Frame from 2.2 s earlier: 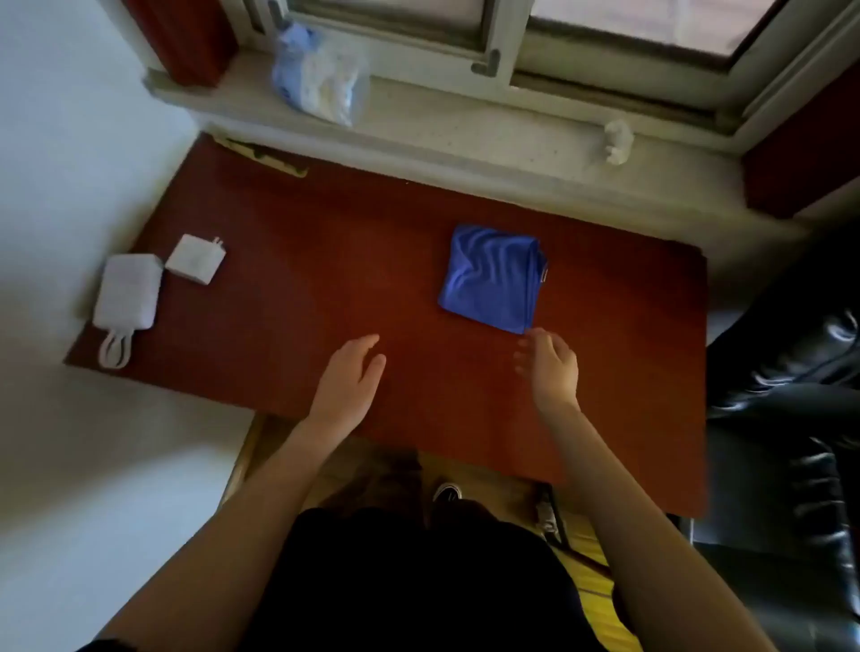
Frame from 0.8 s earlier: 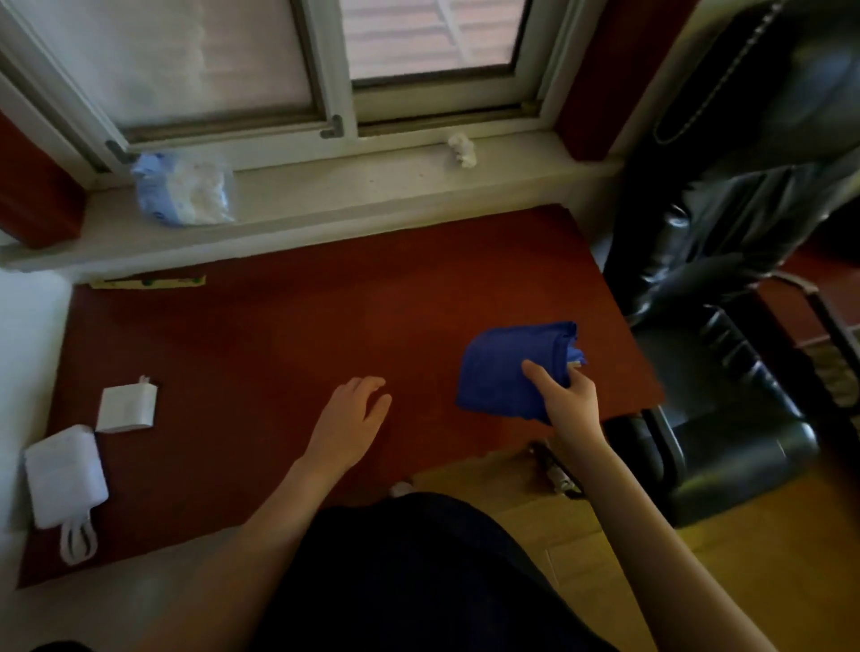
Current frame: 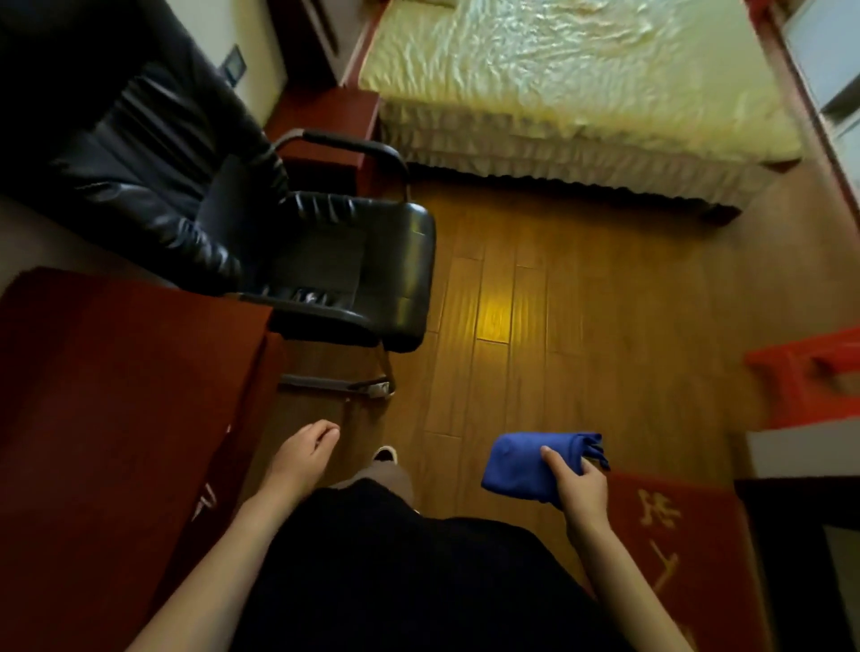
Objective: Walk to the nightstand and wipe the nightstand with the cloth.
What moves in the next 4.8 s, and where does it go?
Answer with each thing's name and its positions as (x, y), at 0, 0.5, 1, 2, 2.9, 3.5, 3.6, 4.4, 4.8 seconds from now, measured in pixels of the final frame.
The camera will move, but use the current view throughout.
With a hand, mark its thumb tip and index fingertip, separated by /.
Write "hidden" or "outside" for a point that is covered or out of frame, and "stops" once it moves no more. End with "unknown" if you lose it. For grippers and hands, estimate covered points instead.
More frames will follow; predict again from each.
folded blue cloth: (540, 467) (560, 292) (664, 204) (497, 14) (340, 85) (338, 104) (328, 102) (344, 100) (286, 111)
left hand: (336, 428)/(339, 428) (397, 307)/(402, 317) (506, 163)/(508, 170) (425, 92)/(434, 95) (328, 139)/(320, 159) (325, 154)/(322, 169) stops
right hand: (543, 451)/(548, 451) (566, 286)/(570, 292) (669, 192)/(672, 206) (493, 21)/(496, 17) (344, 83)/(347, 87) (342, 123)/(323, 119) (329, 119)/(311, 116) (354, 121)/(337, 122) (288, 129)/(270, 126)

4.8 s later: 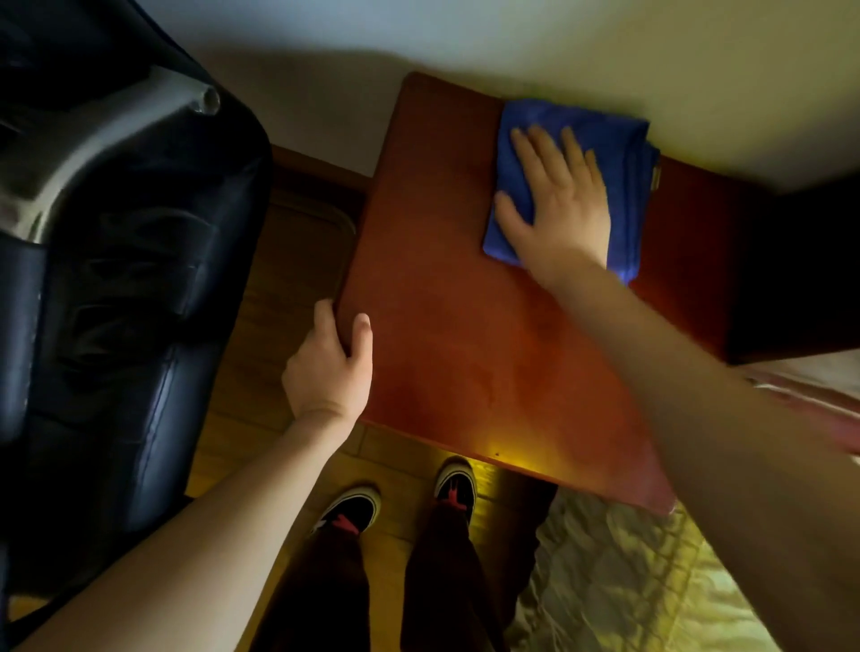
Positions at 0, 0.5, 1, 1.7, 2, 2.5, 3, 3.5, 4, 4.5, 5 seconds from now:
folded blue cloth: (570, 188) (496, 344) (453, 268) (480, 155) (550, 390) (666, 228) (461, 392) (441, 250) (535, 390) (516, 410) hidden
left hand: (358, 313)/(333, 304) (357, 313)/(337, 307) (350, 314)/(338, 310) (355, 313)/(337, 302) (354, 314)/(342, 309) (353, 315)/(337, 309) (339, 315)/(341, 307) (338, 314)/(342, 307) (340, 313)/(344, 305) (349, 386)/(335, 346) unknown
right hand: (501, 198)/(520, 137) (432, 359)/(439, 289) (394, 292)/(396, 229) (420, 164)/(434, 100) (490, 390)/(512, 331) (609, 220)/(639, 166) (397, 405)/(400, 346) (379, 257)/(395, 197) (503, 385)/(541, 333) (530, 427)/(543, 436) unknown

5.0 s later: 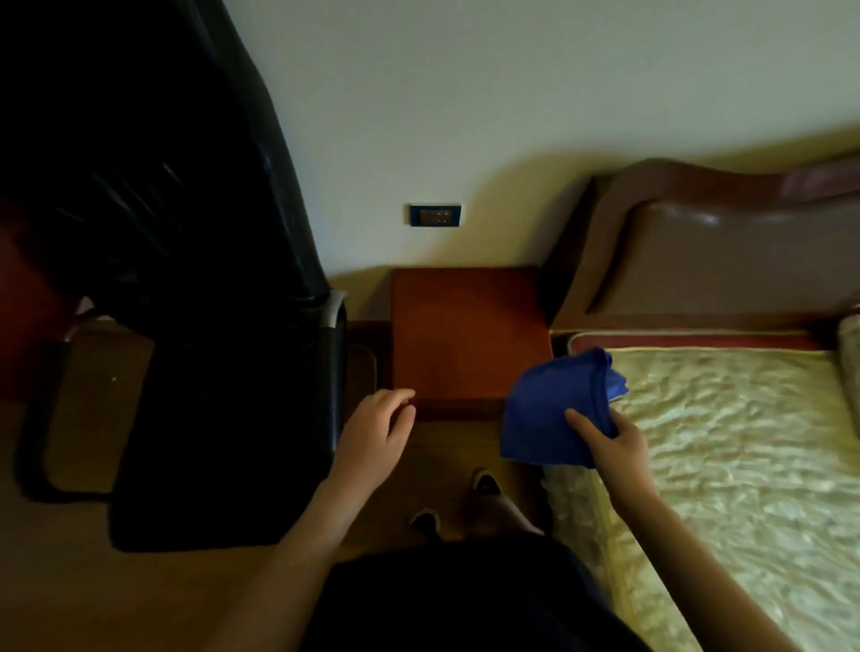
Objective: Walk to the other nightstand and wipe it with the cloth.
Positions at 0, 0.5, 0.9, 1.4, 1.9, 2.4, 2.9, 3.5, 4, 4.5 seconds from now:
folded blue cloth: (559, 411) outside outside outside hidden hidden hidden hidden hidden hidden
left hand: (412, 400)/(415, 384) (401, 486)/(407, 477) outside/(622, 636) outside outside unknown
right hand: (567, 411)/(575, 409) outside outside unknown

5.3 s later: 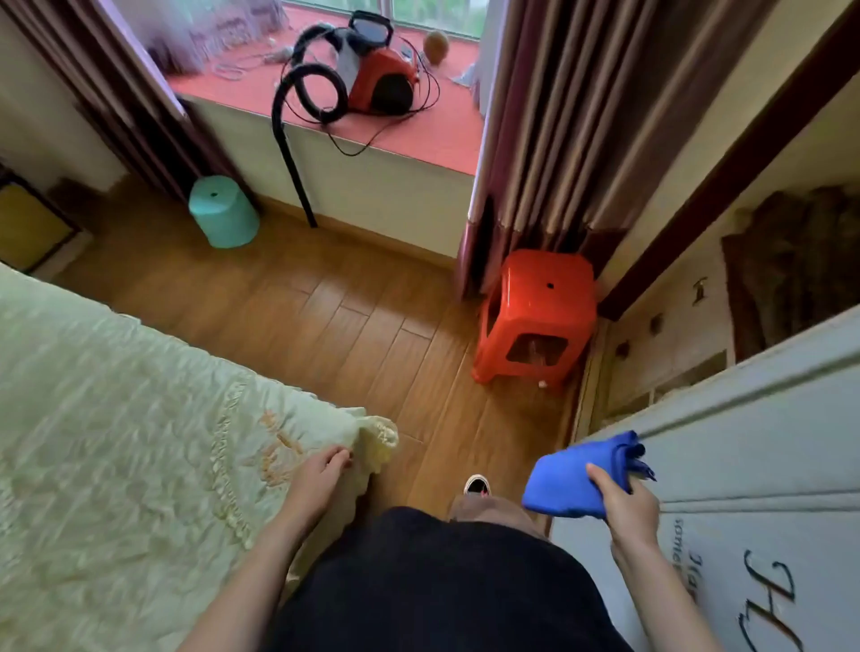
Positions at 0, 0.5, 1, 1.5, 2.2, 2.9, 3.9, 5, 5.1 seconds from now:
folded blue cloth: (585, 477) (423, 269) (378, 156) (245, 101) (70, 70) outside outside outside outside
left hand: (343, 454)/(359, 461) (297, 423)/(311, 423) (237, 218)/(250, 219) (175, 199)/(183, 192) outside outside outside stops
right hand: (589, 468)/(598, 464) (425, 265)/(428, 265) (376, 144)/(381, 148) (240, 95)/(244, 97) (67, 61)/(74, 62) outside outside outside outside

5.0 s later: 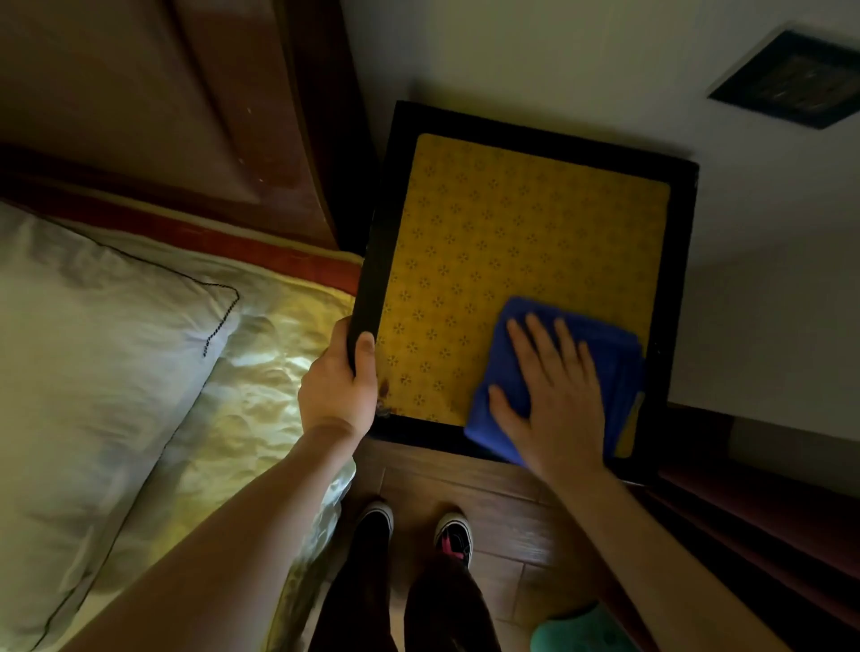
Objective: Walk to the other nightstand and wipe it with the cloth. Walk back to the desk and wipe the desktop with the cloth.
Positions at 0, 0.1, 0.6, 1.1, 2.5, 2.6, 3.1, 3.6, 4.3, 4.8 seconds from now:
folded blue cloth: (558, 383) (555, 306) (514, 358) (498, 161) (497, 299) (512, 214) (512, 370) (502, 375) hidden hidden
left hand: (362, 333)/(364, 325) (362, 334)/(364, 325) (362, 333)/(364, 327) (361, 333)/(362, 322) (360, 334)/(361, 325) (361, 334)/(362, 325) (360, 334)/(360, 329) (362, 384)/(354, 378) unknown
right hand: (493, 386)/(515, 327) (490, 303)/(513, 248) (454, 369)/(469, 309) (435, 160)/(449, 108) (437, 309)/(442, 252) (455, 217)/(470, 165) (459, 374)/(470, 317) (500, 401)/(534, 399) unknown

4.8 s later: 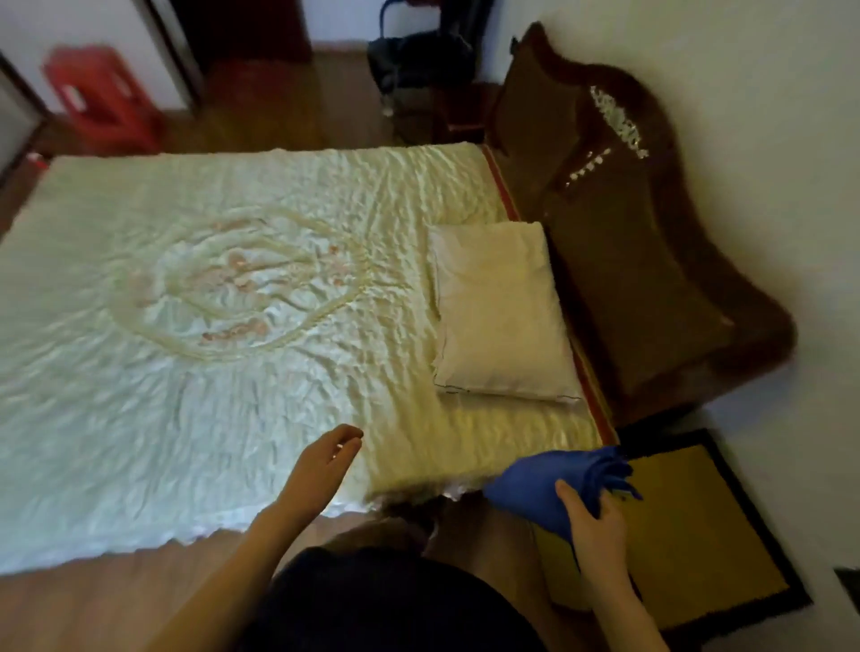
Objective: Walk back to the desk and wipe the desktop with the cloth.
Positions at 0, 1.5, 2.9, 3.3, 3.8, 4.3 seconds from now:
folded blue cloth: (559, 487) outside outside outside outside outside
left hand: (360, 441)/(368, 439) outside outside outside outside outside
right hand: (558, 477)/(577, 466) outside outside outside outside outside

